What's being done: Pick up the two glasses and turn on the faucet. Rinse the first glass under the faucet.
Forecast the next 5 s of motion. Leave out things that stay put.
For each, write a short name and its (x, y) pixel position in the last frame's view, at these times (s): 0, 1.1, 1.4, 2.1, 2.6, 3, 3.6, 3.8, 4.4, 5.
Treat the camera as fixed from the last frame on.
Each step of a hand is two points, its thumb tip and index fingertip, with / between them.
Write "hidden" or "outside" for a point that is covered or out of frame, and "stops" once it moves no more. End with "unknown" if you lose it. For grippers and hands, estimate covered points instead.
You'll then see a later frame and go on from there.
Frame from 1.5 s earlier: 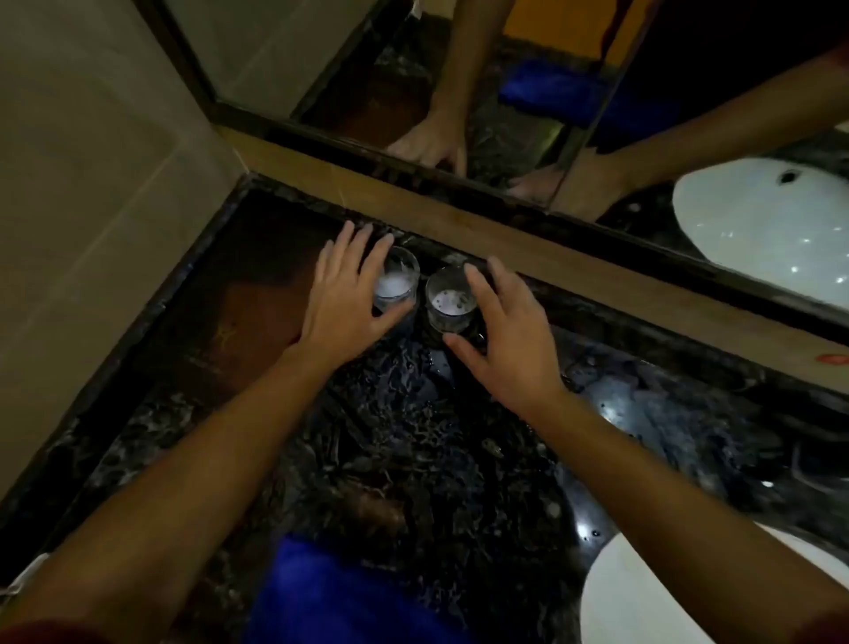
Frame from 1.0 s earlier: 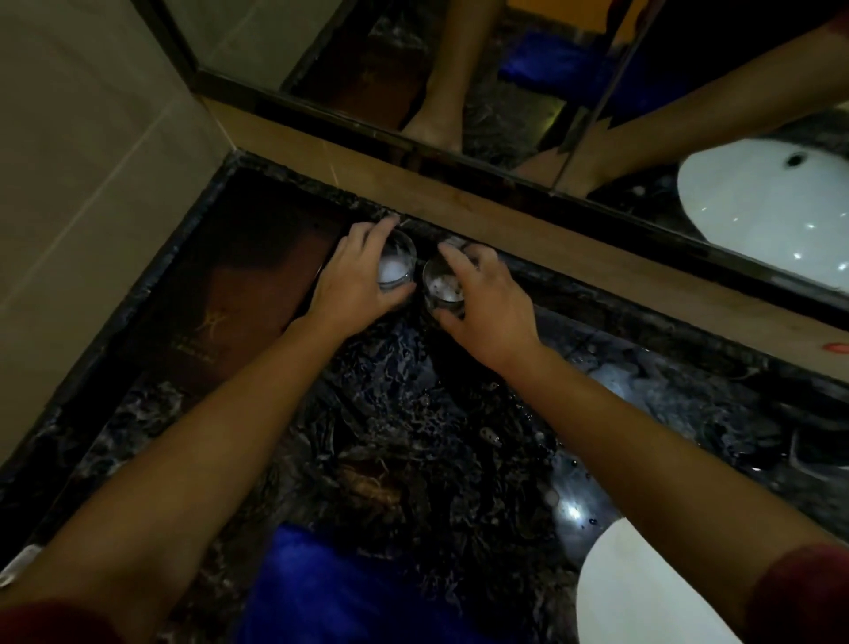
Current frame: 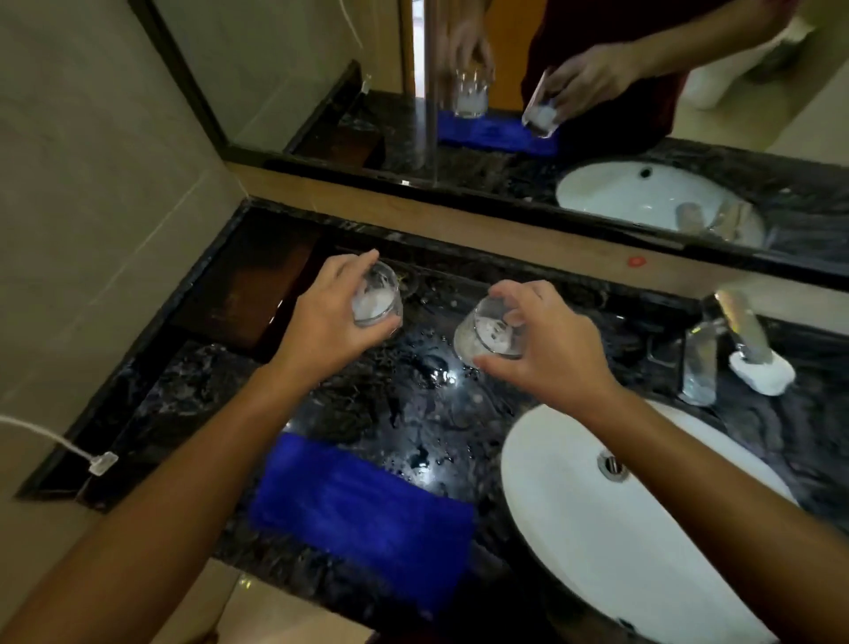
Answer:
clear drinking glass: (375, 297) (540, 614) (532, 615) (542, 630) (523, 634) stops
clear drinking glass: (487, 333) outside outside outside outside outside (637, 427) (647, 423) (657, 416) (657, 419)
chrome faucet lever: (744, 324) (744, 324) (744, 324) (744, 324) (744, 324) (744, 324) (744, 324) (735, 319) (727, 314) (724, 306)
left hand: (395, 321)/(372, 254) outside/(574, 607) outside/(565, 610) outside/(597, 619) outside outside/(730, 637) (664, 458)/(638, 409) (676, 452)/(646, 403) (681, 441)/(658, 397) (670, 448)/(645, 405)
right hand: (472, 358)/(489, 290) outside outside outside outside outside (757, 399)/(790, 358) (744, 359)/(754, 324) (756, 347)/(742, 321) (696, 423)/(680, 415)

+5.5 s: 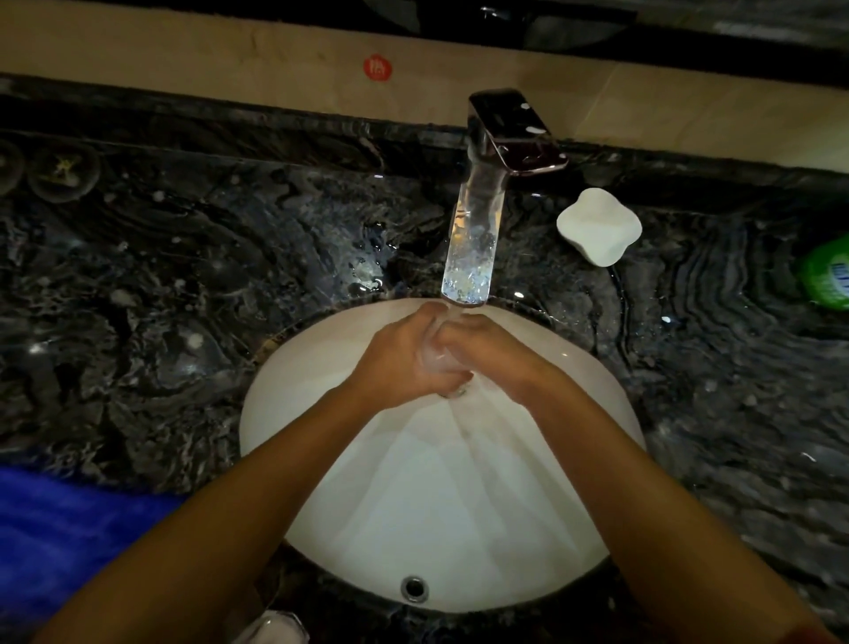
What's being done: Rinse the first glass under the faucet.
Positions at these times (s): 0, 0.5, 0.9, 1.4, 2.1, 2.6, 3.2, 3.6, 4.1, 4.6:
clear drinking glass: (442, 345) (439, 355) (447, 363) (431, 365) (441, 341) (440, 349) (439, 336) (432, 339) (450, 343) (444, 349)
left hand: (470, 377)/(450, 313) (466, 378)/(454, 339) (476, 378)/(472, 353) (455, 335)/(464, 349) (441, 308)/(470, 334) (451, 318)/(452, 324) (420, 312)/(430, 337) (414, 314)/(412, 314) (447, 332)/(439, 320) (434, 326)/(446, 349)
right hand: (440, 340)/(428, 346) (414, 320)/(413, 357) (436, 313)/(426, 343) (428, 300)/(419, 335) (435, 332)/(451, 307) (442, 344)/(466, 315) (418, 332)/(443, 328) (445, 297)/(433, 322) (461, 311)/(426, 334) (453, 335)/(457, 327)

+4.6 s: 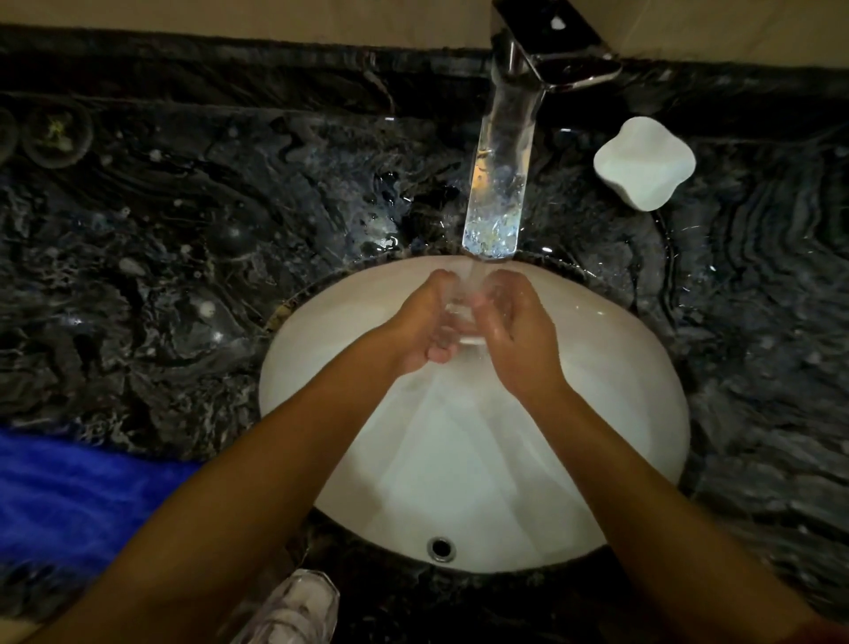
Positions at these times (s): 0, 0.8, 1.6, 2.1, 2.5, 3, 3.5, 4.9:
clear drinking glass: (467, 311) (494, 318) (473, 306) (480, 299) (472, 295) (482, 303) (481, 310) (481, 318)
left hand: (456, 286)/(469, 310) (498, 290)/(501, 283) (447, 296)/(455, 301) (468, 326)/(478, 310) (464, 313)/(439, 268) (477, 279)/(473, 273) (460, 274)/(469, 277) (475, 293)/(474, 301)
right hand: (477, 295)/(480, 286) (493, 293)/(461, 312) (451, 324)/(481, 269) (502, 317)/(506, 271) (479, 318)/(470, 316) (468, 315)/(457, 326) (497, 278)/(476, 280) (489, 276)/(478, 304)

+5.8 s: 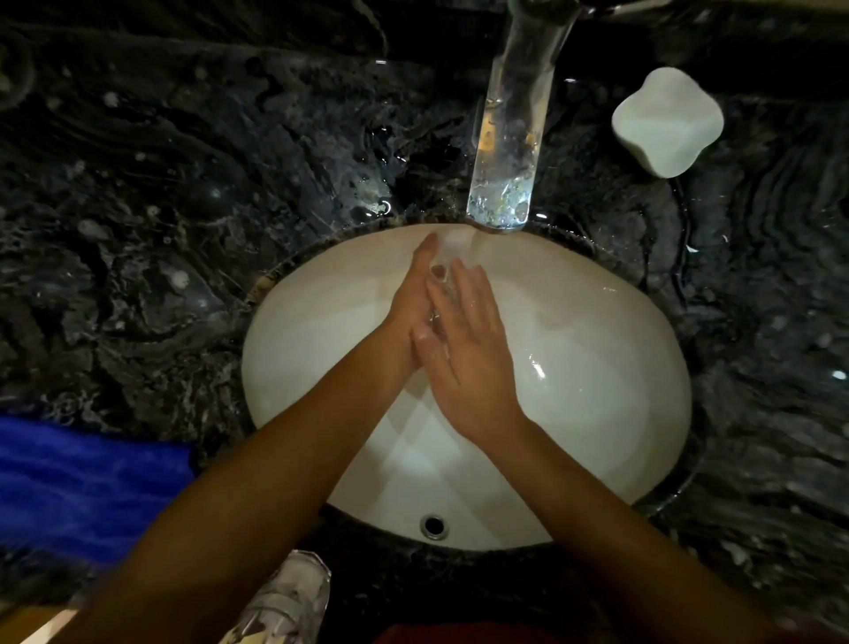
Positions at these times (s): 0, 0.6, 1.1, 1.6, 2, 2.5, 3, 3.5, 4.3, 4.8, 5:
clear drinking glass: (452, 272) (463, 280) (476, 298) (481, 282) (469, 288) (490, 282) (482, 284) (473, 285) (462, 276) (456, 291) (464, 287)
left hand: (443, 235)/(473, 269) (449, 228)/(479, 266) (469, 257)/(471, 247) (468, 247)/(473, 245) (457, 259)/(470, 291) (474, 256)/(475, 259) (487, 267)/(480, 259) (452, 276)/(467, 277) (439, 243)/(455, 255) (447, 246)/(465, 269) (448, 250)/(474, 269)
right hand: (427, 324)/(433, 280) (455, 293)/(488, 262) (495, 263)/(477, 309) (492, 253)/(465, 276) (463, 274)/(472, 273) (510, 259)/(483, 268) (503, 243)/(481, 263) (480, 272)/(493, 260) (520, 266)/(505, 254) (455, 314)/(456, 308) (448, 302)/(441, 290)

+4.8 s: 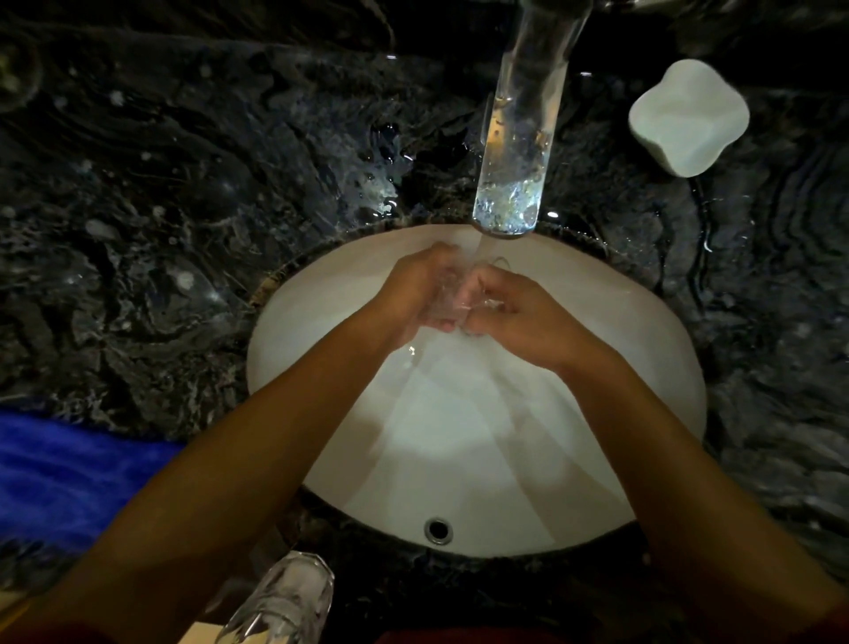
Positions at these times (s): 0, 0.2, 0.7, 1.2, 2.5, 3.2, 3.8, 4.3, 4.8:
clear drinking glass: (464, 293) (473, 289) (484, 294) (471, 286) (464, 291) (464, 297) (470, 283) (464, 287) (456, 295)
left hand: (456, 247)/(474, 271) (457, 250)/(483, 270) (469, 257)/(479, 261) (463, 248)/(472, 276) (453, 247)/(492, 288) (470, 254)/(492, 275) (468, 242)/(470, 263) (453, 255)/(454, 261) (449, 263)/(466, 277)
right hand: (463, 318)/(463, 312) (456, 305)/(449, 292) (497, 253)/(481, 288) (483, 248)/(466, 284) (472, 230)/(464, 251) (446, 337)/(453, 272) (481, 259)/(485, 248) (458, 253)/(451, 266) (442, 294)/(445, 268)

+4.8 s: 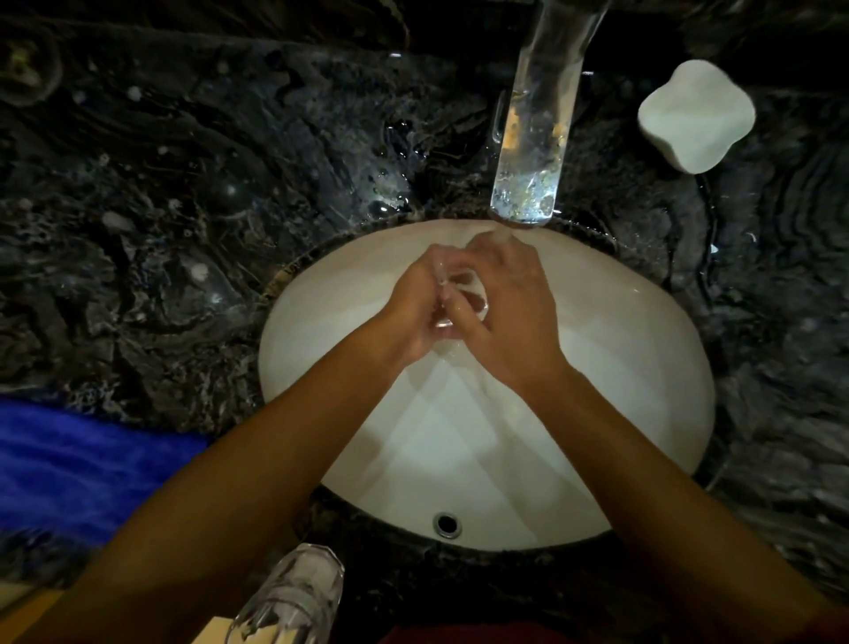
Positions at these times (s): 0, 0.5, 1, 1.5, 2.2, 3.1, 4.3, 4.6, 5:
clear drinking glass: (464, 289) (470, 283) (476, 284) (502, 290) (518, 264) (463, 329) (112, 575) (40, 641) outside
left hand: (457, 258)/(474, 272) (452, 253)/(474, 268) (454, 245)/(474, 274) (484, 300)/(491, 293) (497, 276)/(513, 265) (493, 272)/(478, 299) (165, 583)/(53, 509) outside outside
right hand: (452, 286)/(455, 262) (486, 240)/(468, 255) (498, 257)/(501, 247) (540, 249)/(495, 284) (559, 264)/(536, 259) (506, 333)/(507, 288) (490, 444)/(469, 392) (366, 580)/(331, 518) (484, 589)/(475, 528)

